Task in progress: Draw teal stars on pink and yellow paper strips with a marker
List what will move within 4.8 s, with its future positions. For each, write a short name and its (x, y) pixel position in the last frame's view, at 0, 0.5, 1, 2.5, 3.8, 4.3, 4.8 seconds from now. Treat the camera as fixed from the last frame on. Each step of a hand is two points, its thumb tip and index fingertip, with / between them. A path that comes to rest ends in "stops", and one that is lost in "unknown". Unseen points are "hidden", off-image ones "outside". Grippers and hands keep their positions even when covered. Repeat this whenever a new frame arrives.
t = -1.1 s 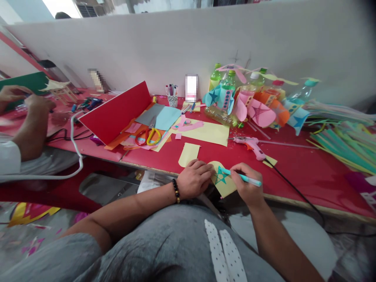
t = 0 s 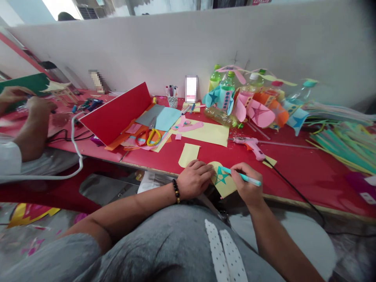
teal marker: (241, 176) (241, 177) (243, 180) (249, 166) (249, 167) (247, 172) (245, 173)
yellow paper strip with teal star: (223, 179) (223, 179) (222, 179) (224, 169) (223, 168) (225, 178) (224, 178)
left hand: (211, 179)/(216, 174) (211, 180)/(217, 173) (211, 180)/(217, 173) (213, 177)/(216, 167) (221, 186)/(212, 175) (216, 180)/(214, 173) (215, 180)/(214, 173)
right hand: (233, 170)/(232, 173) (232, 171)/(231, 175) (232, 173)/(232, 178) (240, 161)/(240, 156) (240, 163)/(238, 161) (235, 167)/(235, 170) (235, 168)/(234, 172)

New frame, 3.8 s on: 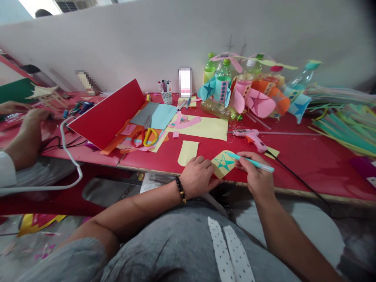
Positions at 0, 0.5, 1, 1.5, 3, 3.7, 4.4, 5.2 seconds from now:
teal marker: (251, 161) (249, 167) stops
yellow paper strip with teal star: (224, 164) (227, 173) stops
left hand: (223, 182)/(213, 172) (217, 177)/(215, 170) stops
right hand: (241, 157)/(239, 155) (237, 162)/(237, 165) (236, 163)/(236, 167) (236, 163)/(235, 167) (236, 167)/(237, 171) stops

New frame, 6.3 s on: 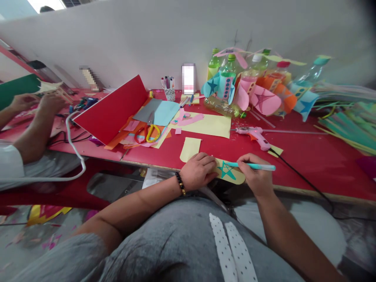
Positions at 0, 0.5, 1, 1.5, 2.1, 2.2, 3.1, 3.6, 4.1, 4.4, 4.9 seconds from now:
teal marker: (250, 165) (251, 168) (251, 166) (252, 167) (253, 168) (252, 168) (253, 167) (255, 167) (259, 164) (255, 162) (252, 161)
yellow paper strip with teal star: (228, 172) (228, 171) (228, 171) (228, 172) (228, 172) (228, 172) (228, 171) (228, 171) (227, 164) stops
right hand: (240, 162)/(239, 166) (239, 164)/(239, 168) (241, 162)/(240, 166) (241, 163)/(240, 168) (241, 163)/(241, 168) (241, 164)/(240, 168) (241, 163)/(241, 168) (244, 162)/(243, 167) (247, 159)/(246, 161) (244, 156)/(244, 158) (241, 155)/(240, 158)

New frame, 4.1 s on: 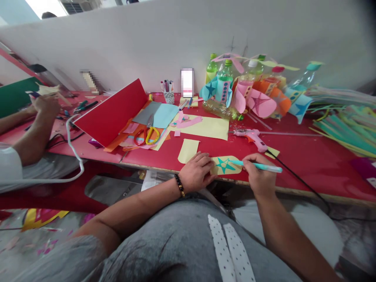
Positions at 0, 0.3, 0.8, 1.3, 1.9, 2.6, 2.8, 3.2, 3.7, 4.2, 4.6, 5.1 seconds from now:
teal marker: (256, 165) (252, 163) (249, 162) (248, 163) (249, 164) (249, 162) (249, 164) stops

